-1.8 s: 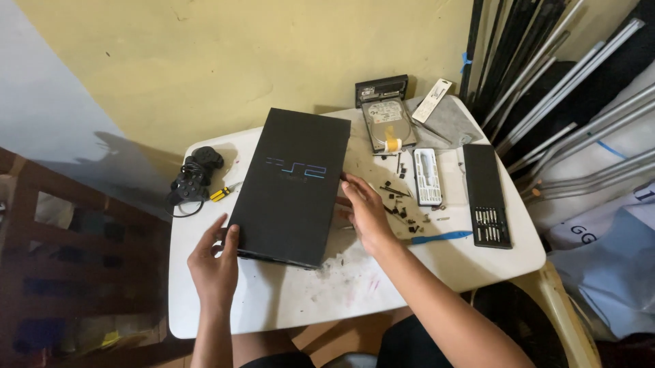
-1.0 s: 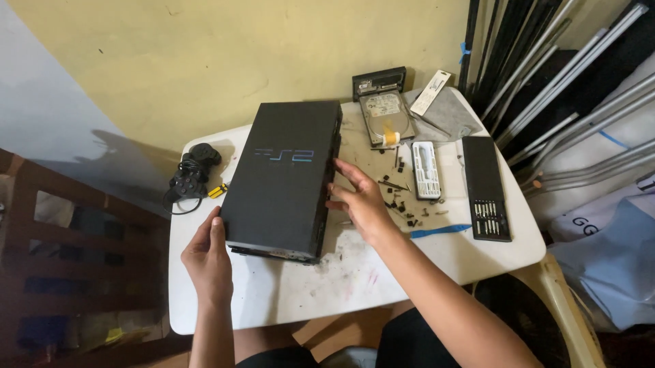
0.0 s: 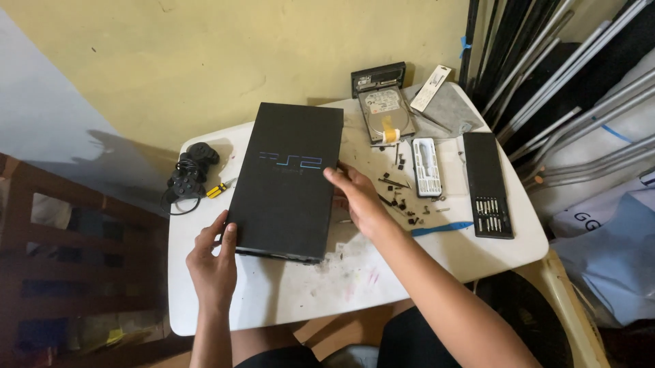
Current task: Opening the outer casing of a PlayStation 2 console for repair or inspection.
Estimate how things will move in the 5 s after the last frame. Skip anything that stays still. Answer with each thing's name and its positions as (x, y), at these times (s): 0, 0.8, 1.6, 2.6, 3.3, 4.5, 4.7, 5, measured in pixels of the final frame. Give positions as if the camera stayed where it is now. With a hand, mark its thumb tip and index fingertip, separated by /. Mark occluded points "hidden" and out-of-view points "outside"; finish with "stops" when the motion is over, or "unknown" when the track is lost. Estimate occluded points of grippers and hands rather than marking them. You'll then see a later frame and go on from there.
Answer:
left hand: (230, 228)/(225, 214) (222, 225)/(221, 211) (222, 227)/(223, 213) (219, 235)/(196, 234) (221, 232)/(213, 226) (208, 210)/(216, 195) stops
right hand: (330, 170)/(331, 160) (323, 182)/(327, 165) (318, 182)/(342, 166) (312, 212)/(326, 189) (317, 133)/(337, 128) (337, 153)/(359, 138) (339, 153)/(357, 140) (339, 153)/(365, 140)

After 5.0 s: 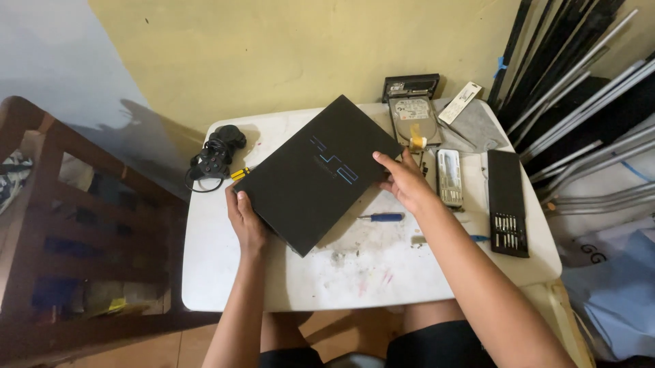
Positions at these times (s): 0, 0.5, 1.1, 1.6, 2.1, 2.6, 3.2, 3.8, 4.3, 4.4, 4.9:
black PlayStation 2 console: (317, 174) (318, 175) (319, 176) (319, 179) (322, 194) (319, 190) (317, 196) (321, 195) (312, 189) stops
left hand: (240, 190)/(248, 179) (240, 195)/(242, 182) (251, 199)/(239, 184) (249, 197)/(239, 180) (237, 191)/(240, 180) (238, 177)/(247, 178) (242, 193)/(247, 176) (240, 196)/(242, 182) (235, 200)/(231, 190) (235, 201)/(231, 191) (234, 206)/(231, 195)
right hand: (373, 152)/(396, 144) (374, 154)/(407, 144) (372, 154)/(397, 143) (376, 154)/(397, 151) (385, 165)/(407, 164) (399, 155)/(397, 172) (400, 161)/(402, 168) (397, 166)/(404, 168) (384, 160)/(391, 163) (383, 161)/(392, 164) (315, 249)/(326, 243)

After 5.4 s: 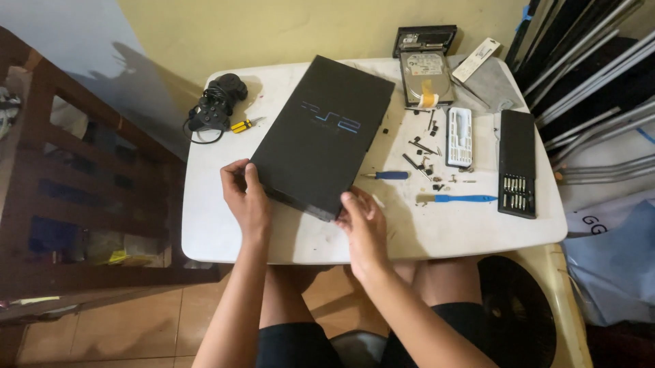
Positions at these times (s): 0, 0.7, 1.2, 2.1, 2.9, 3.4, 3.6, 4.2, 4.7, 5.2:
black PlayStation 2 console: (322, 137) (329, 131) (333, 129) (333, 131) (335, 132) (336, 130) (337, 130) (338, 132) (336, 132) (343, 131)
left hand: (244, 167)/(242, 162) (264, 187)/(266, 170) (271, 182)/(281, 174) (291, 188)/(285, 179) (305, 193)/(292, 180) (309, 193)/(296, 189) (295, 185)/(294, 188) (307, 190)/(292, 181) (298, 185)/(290, 182) (285, 158)/(287, 157)
right hand: (339, 194)/(349, 192) (354, 212)/(369, 184) (384, 183)/(386, 163) (380, 176)/(388, 158) (395, 172)/(397, 159) (377, 191)/(390, 164) (382, 190)/(395, 169) (381, 177)/(391, 163) (389, 171)/(399, 158) (406, 171)/(431, 162)

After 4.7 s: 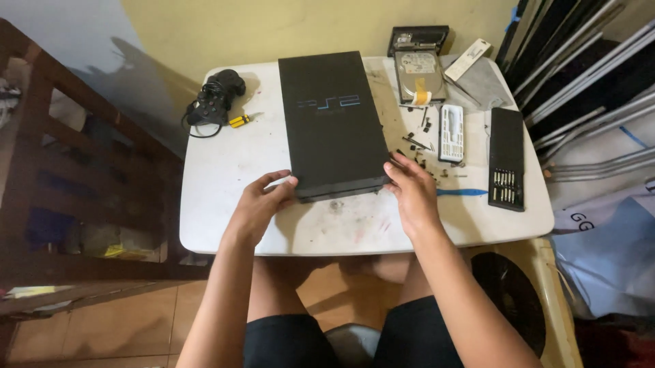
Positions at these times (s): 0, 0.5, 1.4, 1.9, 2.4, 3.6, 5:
black PlayStation 2 console: (332, 125) (339, 124) (339, 122) (339, 134) (330, 135) (317, 138) (316, 132)
left hand: (295, 175)/(287, 173) (282, 151)/(284, 151) (273, 88)/(265, 90) (273, 131)/(254, 133) (272, 149)/(257, 145) (260, 148)/(228, 146) (303, 165)/(267, 141)
right hand: (383, 164)/(393, 152) (399, 162)/(423, 155) (390, 159)/(415, 152) (397, 163)/(416, 147) (402, 155)/(413, 147) (418, 142)/(411, 143) (375, 138)/(373, 131)

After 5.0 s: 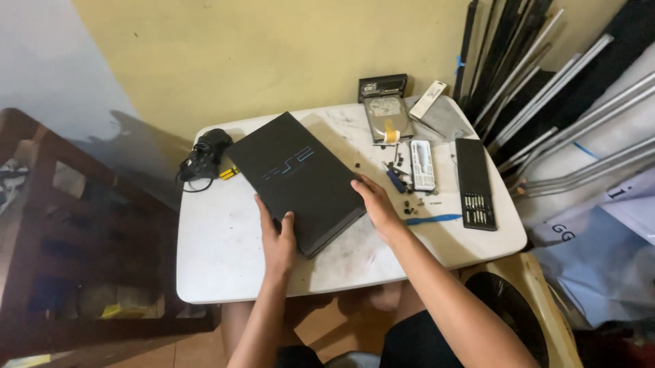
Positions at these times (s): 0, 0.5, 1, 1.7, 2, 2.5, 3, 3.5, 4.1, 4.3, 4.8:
black PlayStation 2 console: (297, 181) (301, 196) (291, 202) (287, 196) (286, 195) (282, 197) (284, 197) (285, 198) (292, 199) (305, 204) (312, 199)
left hand: (287, 212)/(253, 194) (270, 206)/(246, 189) (246, 188)/(249, 194) (218, 191)/(230, 167) (232, 227)/(229, 174) (233, 238)/(217, 174) (267, 237)/(228, 187) (268, 241)/(229, 186) (271, 242)/(244, 204) (285, 262)/(269, 232) (291, 277)/(296, 251)
right hand: (349, 182)/(349, 174) (363, 190)/(354, 172) (351, 229)/(348, 178) (346, 199)/(339, 166) (342, 198)/(339, 160) (338, 202)/(340, 159) (342, 204)/(344, 161) (343, 211)/(348, 167) (354, 212)/(350, 180) (375, 237)/(375, 203) (368, 249)/(375, 210)

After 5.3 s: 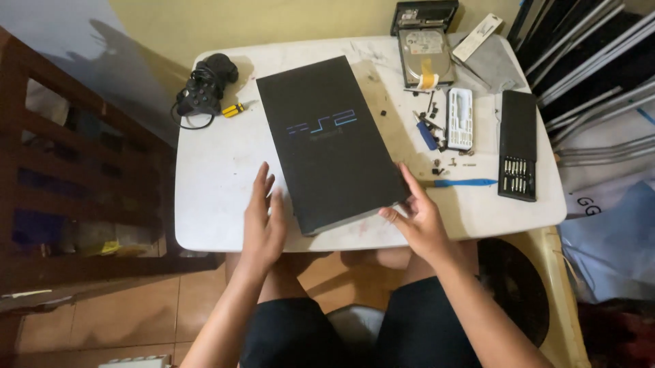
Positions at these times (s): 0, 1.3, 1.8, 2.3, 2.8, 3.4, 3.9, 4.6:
left hand: (274, 205)/(275, 167) (279, 164)/(281, 151) (308, 165)/(279, 153) (299, 151)/(274, 140) (289, 159)/(252, 141) (238, 139)/(219, 132) (234, 150)/(232, 138) (246, 171)/(245, 159)
right hand: (385, 213)/(404, 173) (419, 171)/(429, 148) (415, 194)/(432, 173) (404, 148)/(403, 138) (406, 141)/(402, 132) (398, 122)/(393, 116) (409, 119)/(410, 105) (420, 139)/(426, 118)

